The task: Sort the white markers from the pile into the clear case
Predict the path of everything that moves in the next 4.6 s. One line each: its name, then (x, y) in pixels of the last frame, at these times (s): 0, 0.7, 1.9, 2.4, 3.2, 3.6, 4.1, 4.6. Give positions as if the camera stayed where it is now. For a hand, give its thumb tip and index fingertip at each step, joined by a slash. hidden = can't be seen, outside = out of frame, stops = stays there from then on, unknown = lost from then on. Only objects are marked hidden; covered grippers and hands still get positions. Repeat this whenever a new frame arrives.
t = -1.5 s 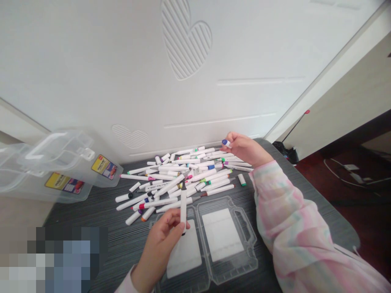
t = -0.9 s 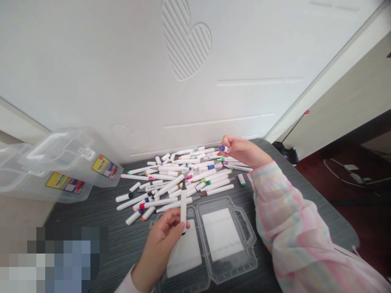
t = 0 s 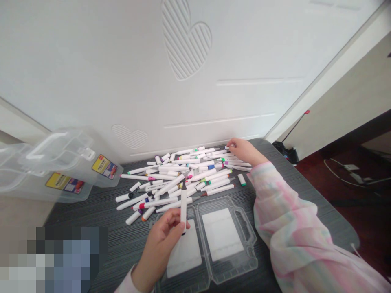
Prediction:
right hand: (231, 148)/(227, 148) (214, 164)/(211, 166) (210, 170)/(210, 171) stops

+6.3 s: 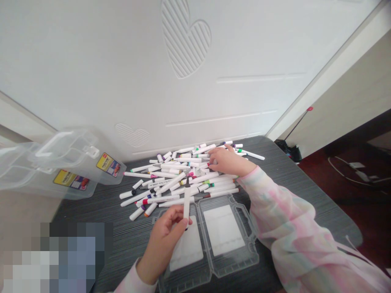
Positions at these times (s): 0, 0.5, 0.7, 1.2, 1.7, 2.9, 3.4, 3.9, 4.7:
white cap with blue end: hidden (214, 162) (215, 159) (215, 154) (215, 154) (215, 158) hidden hidden hidden
white cap with gray-green end: hidden hidden hidden hidden hidden hidden (201, 170) (205, 167) (209, 160)
right hand: (211, 166)/(212, 168) (211, 163)/(213, 163) (214, 161)/(214, 161) (215, 158)/(212, 158) (216, 158)/(211, 158) (214, 162)/(214, 164) (202, 174)/(200, 170) (203, 160)/(209, 168) (209, 166)/(207, 161)

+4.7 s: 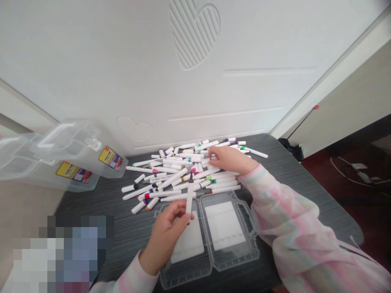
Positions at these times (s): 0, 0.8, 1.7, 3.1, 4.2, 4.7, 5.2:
white marker cap: hidden (206, 162) (207, 156) (213, 150) hidden hidden hidden
right hand: (211, 162)/(209, 157) (208, 164)/(206, 160) (207, 155)/(199, 155) (213, 154)/(211, 156) (208, 163)/(206, 162) (207, 167)/(206, 167) (207, 161)/(207, 165)

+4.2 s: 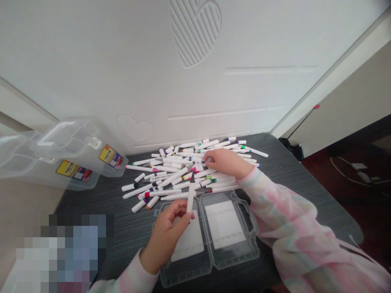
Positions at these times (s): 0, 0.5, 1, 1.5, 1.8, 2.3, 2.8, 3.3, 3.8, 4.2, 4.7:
white marker cap: hidden (205, 165) (205, 159) (211, 160) (204, 162) (203, 158) hidden hidden hidden hidden hidden
right hand: (208, 162)/(207, 161) (207, 166)/(206, 166) (207, 160)/(207, 164) (210, 155)/(209, 161) (205, 162)/(204, 163) (206, 162)/(204, 159) (210, 163)/(207, 163) (210, 165)/(208, 166) (203, 169)/(208, 167) (207, 167)/(208, 165) (206, 166)/(206, 167)

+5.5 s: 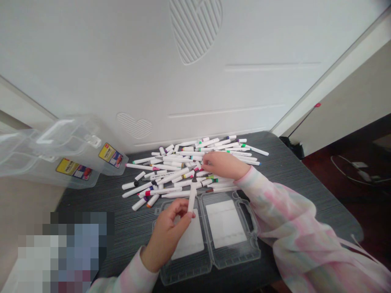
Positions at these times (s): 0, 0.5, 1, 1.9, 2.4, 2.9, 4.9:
right hand: (203, 166)/(207, 168) (203, 165)/(208, 168) (203, 165)/(207, 170) (203, 164)/(206, 168) (206, 164)/(209, 167) (211, 164)/(207, 165) unknown

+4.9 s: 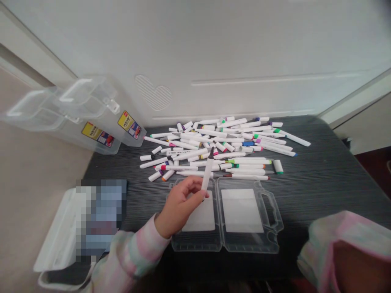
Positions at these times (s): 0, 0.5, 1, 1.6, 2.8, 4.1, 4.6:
uncapped white marker with dark tip: (206, 177) (207, 176) (201, 172) (201, 173) (197, 170) (199, 172) (199, 173)
white cap with black end: (225, 166) (225, 166) (225, 166) hidden (226, 138) hidden hidden
left hand: (206, 191)/(208, 188) (206, 192)/(208, 187) (203, 187)/(203, 184) (202, 187)/(203, 183) (198, 185)/(199, 183) (199, 185)/(201, 183) (200, 185)/(202, 183)

